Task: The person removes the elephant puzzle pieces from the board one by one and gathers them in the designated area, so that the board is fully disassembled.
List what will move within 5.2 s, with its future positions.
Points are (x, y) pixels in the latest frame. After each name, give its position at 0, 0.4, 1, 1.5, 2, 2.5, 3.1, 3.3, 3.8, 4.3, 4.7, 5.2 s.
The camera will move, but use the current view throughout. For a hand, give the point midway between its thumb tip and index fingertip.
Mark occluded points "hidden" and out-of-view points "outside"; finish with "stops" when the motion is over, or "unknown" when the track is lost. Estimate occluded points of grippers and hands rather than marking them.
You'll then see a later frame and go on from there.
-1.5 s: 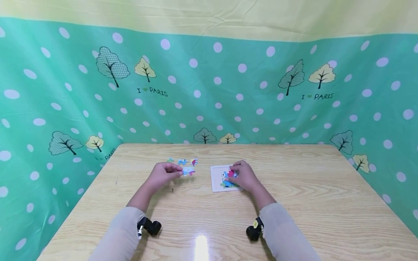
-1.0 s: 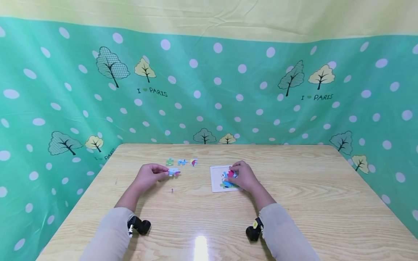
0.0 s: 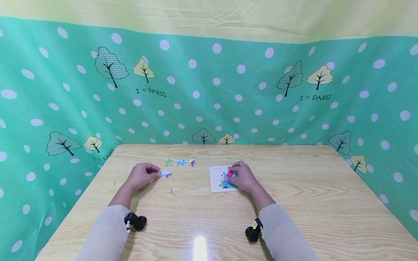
left hand: (156, 174) (163, 172) (185, 170) (203, 174) (216, 177) (222, 178) (224, 178) (224, 178) (223, 179) (223, 177) (220, 176) (216, 175)

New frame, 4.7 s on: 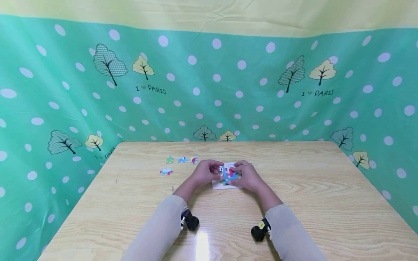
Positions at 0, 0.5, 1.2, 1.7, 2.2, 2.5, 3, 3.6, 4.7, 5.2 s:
blue puzzle piece with elephant eye: (223, 171) (219, 171) (208, 173) (198, 173) (186, 172) (182, 170) stops
left hand: (221, 173) (217, 173) (206, 174) (194, 173) (182, 173) (179, 171) (177, 172) (175, 169) (194, 173) (208, 178)

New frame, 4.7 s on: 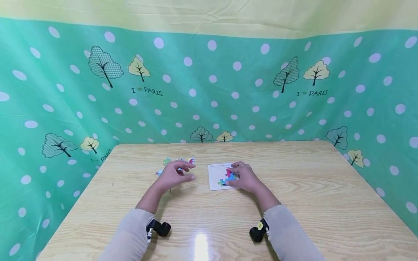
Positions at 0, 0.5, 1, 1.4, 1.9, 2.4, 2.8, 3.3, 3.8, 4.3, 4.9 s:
blue and green puzzle piece: (223, 182) (223, 182) (223, 182) (223, 182) (225, 182) (225, 182) (225, 181) (222, 182) (215, 181) (202, 178) (193, 173)
left hand: (191, 174) (205, 178) (214, 177) (220, 183) (223, 185) (222, 186) (222, 186) (219, 185) (211, 185) (198, 181) (189, 175)

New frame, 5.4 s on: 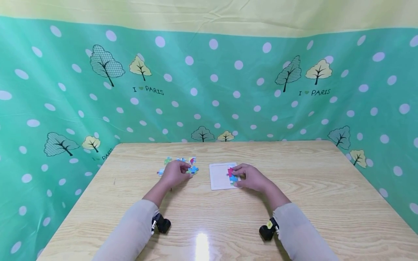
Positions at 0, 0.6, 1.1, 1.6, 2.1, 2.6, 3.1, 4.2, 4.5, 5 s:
left hand: (188, 173) (188, 172) (195, 170) (204, 170) (213, 170) (223, 170) (226, 170) stops

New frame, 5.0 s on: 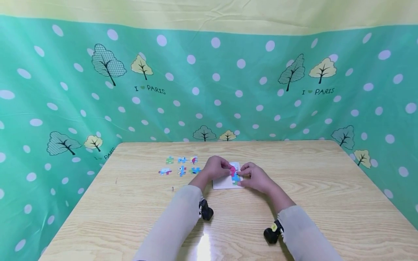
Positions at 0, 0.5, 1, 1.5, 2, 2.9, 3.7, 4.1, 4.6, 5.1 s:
pink and white puzzle piece: (234, 169) (233, 168) (228, 167) (223, 167) (215, 168) (201, 172) (191, 178) (184, 179) (176, 179) (169, 180)
left hand: (230, 172) (229, 170) (224, 170) (219, 169) (211, 172) (197, 177) (186, 182) (179, 183) (171, 183) (163, 184)

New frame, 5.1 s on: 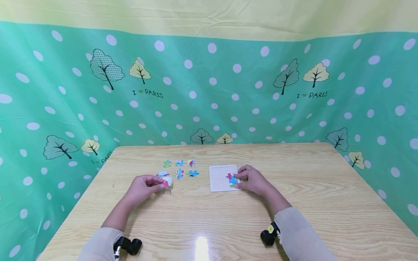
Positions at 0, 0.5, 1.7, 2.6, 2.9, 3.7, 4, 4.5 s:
left hand: (161, 186) (155, 187) (162, 183) (198, 178) (203, 177) (223, 174) (227, 175) (226, 177)

